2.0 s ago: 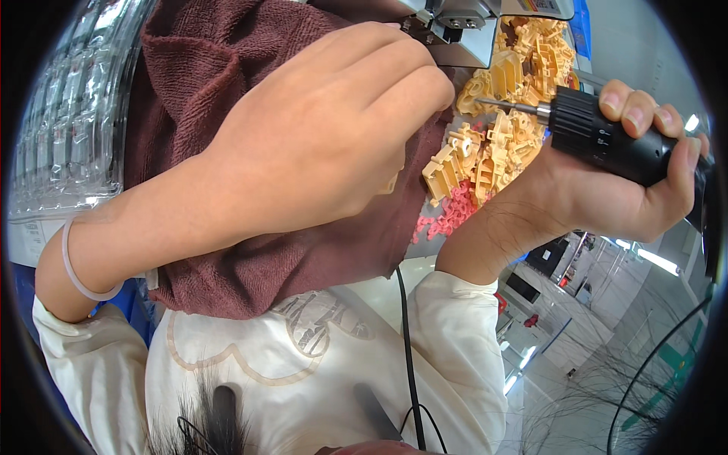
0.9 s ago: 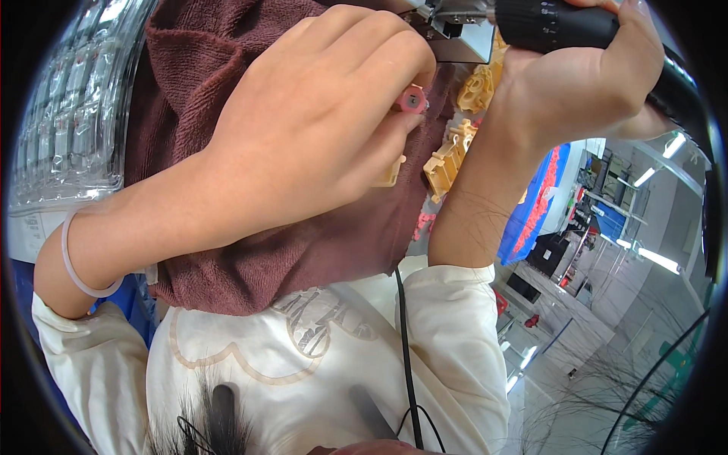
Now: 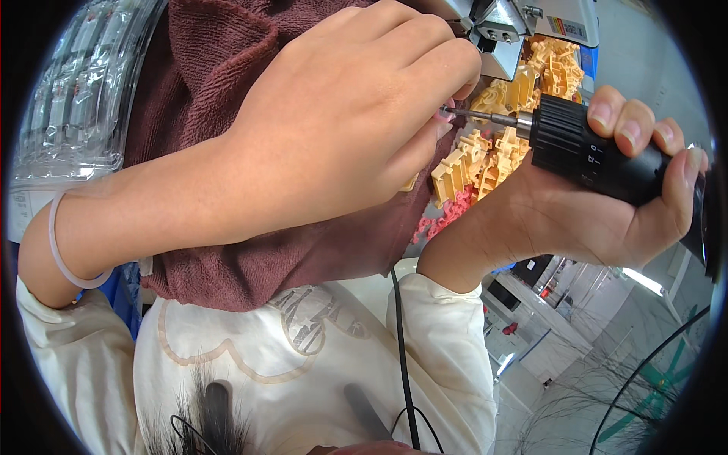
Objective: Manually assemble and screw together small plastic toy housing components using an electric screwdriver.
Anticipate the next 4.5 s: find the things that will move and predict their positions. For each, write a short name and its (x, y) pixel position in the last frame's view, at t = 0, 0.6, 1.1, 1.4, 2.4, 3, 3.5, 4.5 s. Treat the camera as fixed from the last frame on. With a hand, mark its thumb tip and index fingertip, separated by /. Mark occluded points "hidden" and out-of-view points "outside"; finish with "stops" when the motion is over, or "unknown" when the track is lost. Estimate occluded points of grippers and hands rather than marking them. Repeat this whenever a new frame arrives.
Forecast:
black electric screwdriver: (620, 165) (606, 155) (585, 172) (604, 175) (612, 248) (586, 252) (480, 91) (457, 97)
yellow plastic housing with pink lever: (414, 171) hidden hidden hidden (418, 143) hidden hidden hidden
left hand: (437, 117)/(472, 94) (435, 114)/(465, 86) (431, 122)/(451, 75) (426, 114)/(436, 57) (401, 141)/(448, 90) unknown
right hand: (686, 193)/(683, 165) (688, 202)/(679, 153) (663, 239)/(656, 169) (671, 255)/(675, 180) (650, 264)/(660, 242) (604, 255)/(620, 228) (468, 116)/(521, 77) (584, 114)/(596, 106)

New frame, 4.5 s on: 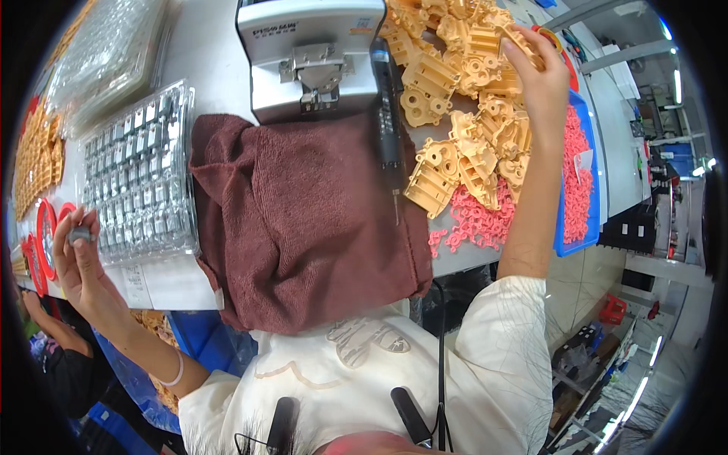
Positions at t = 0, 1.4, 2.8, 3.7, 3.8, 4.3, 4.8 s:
yellow plastic housing: (512, 48) (313, 193) (317, 182) (322, 183) (322, 181) (316, 187) (316, 188)
small silver motor: (80, 235) (327, 177) (328, 160) (335, 160) (332, 159) (316, 163) (316, 163)
small pink plastic lever: hidden (467, 221) (471, 210) (494, 183) (449, 160) (327, 161) (336, 157)
left hand: (73, 243)/(69, 215) (327, 258)/(348, 163) (331, 230)/(346, 145) (333, 229)/(350, 146) (334, 229)/(347, 144) (335, 226)/(334, 123) (338, 217)/(333, 124)
right hand: (504, 44)/(512, 26) (463, 229)/(468, 213) (469, 213)/(479, 208) (486, 184)/(504, 174) (452, 158)/(458, 143) (339, 170)/(333, 161) (345, 158)/(338, 143)

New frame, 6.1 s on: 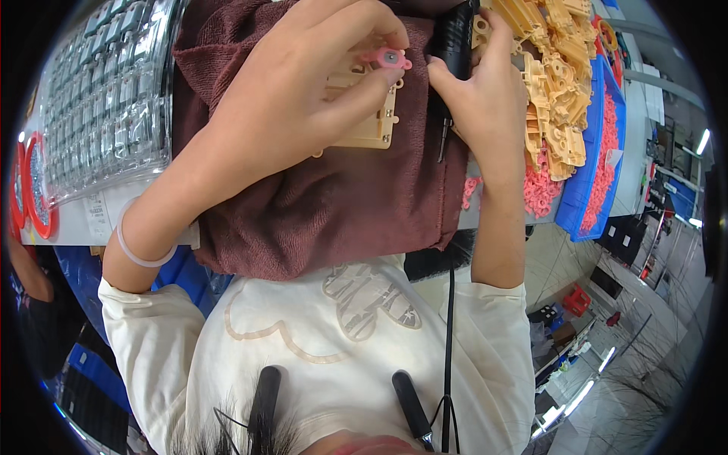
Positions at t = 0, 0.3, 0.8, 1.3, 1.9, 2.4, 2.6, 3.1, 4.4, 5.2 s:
black electric screwdriver: (456, 48) (554, 33) outside outside outside hidden hidden hidden (537, 15) (555, 15)
yellow plastic housing: (364, 96) (368, 96) (374, 82) (381, 82) (376, 45) (374, 40) (379, 115) (385, 118) (386, 122) (398, 121)
small pink plastic lever: (388, 58) (388, 59) (395, 52) (404, 58) hidden hidden hidden (400, 55) (401, 58) (416, 53)
left hand: (377, 78)/(400, 39) (375, 71)/(395, 43) (392, 63)/(405, 37) (381, 70)/(394, 38) (385, 74)/(397, 38) (380, 66)/(389, 31) (387, 71)/(409, 34) (406, 75)/(429, 30) (411, 89)/(432, 25) (412, 93)/(431, 15)
right hand: (439, 57)/(486, 17) (545, 52)/(585, 30) unknown

